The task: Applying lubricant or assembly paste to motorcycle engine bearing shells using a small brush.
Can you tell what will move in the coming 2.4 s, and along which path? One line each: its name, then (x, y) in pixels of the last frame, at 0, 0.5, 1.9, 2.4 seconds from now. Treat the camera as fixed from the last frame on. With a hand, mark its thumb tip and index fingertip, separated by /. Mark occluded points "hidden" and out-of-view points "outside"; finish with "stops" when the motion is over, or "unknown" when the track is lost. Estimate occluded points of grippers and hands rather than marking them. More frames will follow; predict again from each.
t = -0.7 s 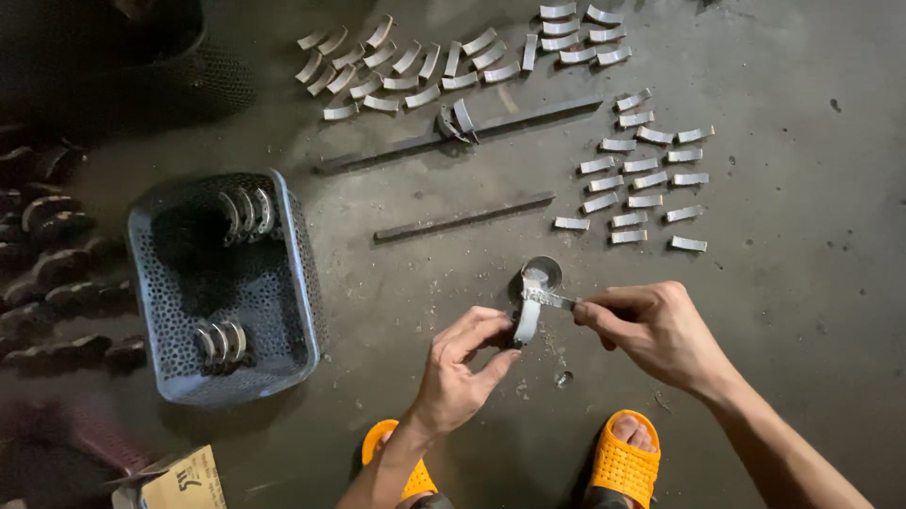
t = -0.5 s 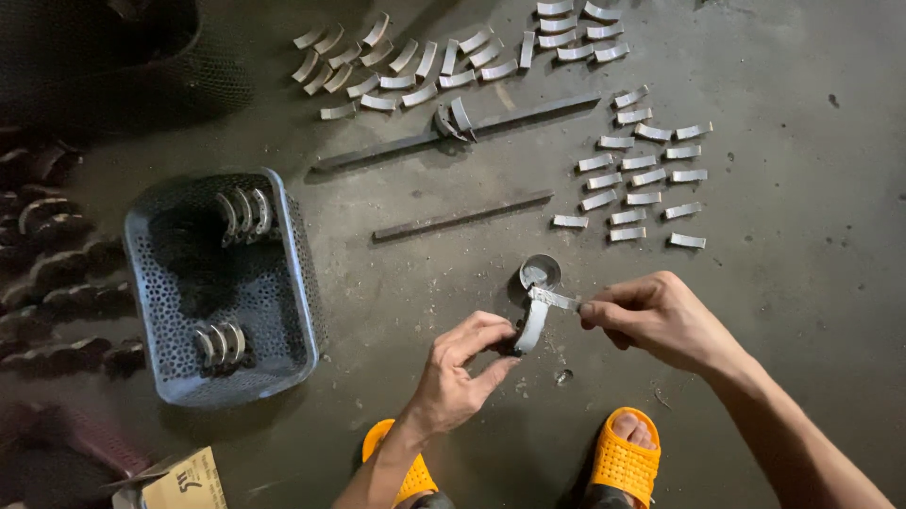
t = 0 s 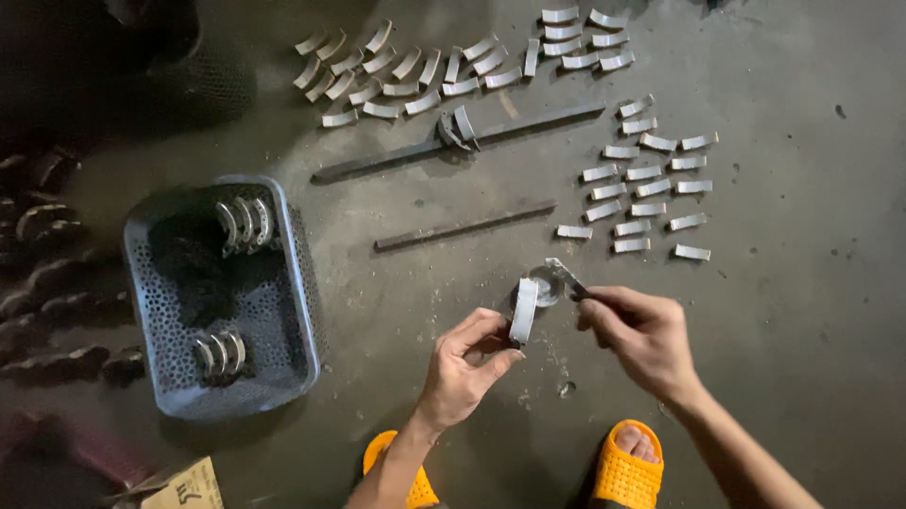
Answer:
curved metal shoe with grey pasted face: (524, 311) (418, 156) (431, 155) (432, 153)
thin flat metal paste applicator: (568, 279) (539, 122) (596, 123) hidden
curved metal shoe with grey pasted face: (464, 127) (464, 127) (598, 103) (581, 106)
left hand: (517, 358)/(518, 334) (430, 182)/(420, 170) (442, 177)/(430, 170) (444, 175)/(431, 168)
right hand: (593, 307)/(582, 295) (537, 155)/(538, 160) (596, 143)/(606, 140) (567, 148)/(574, 138)

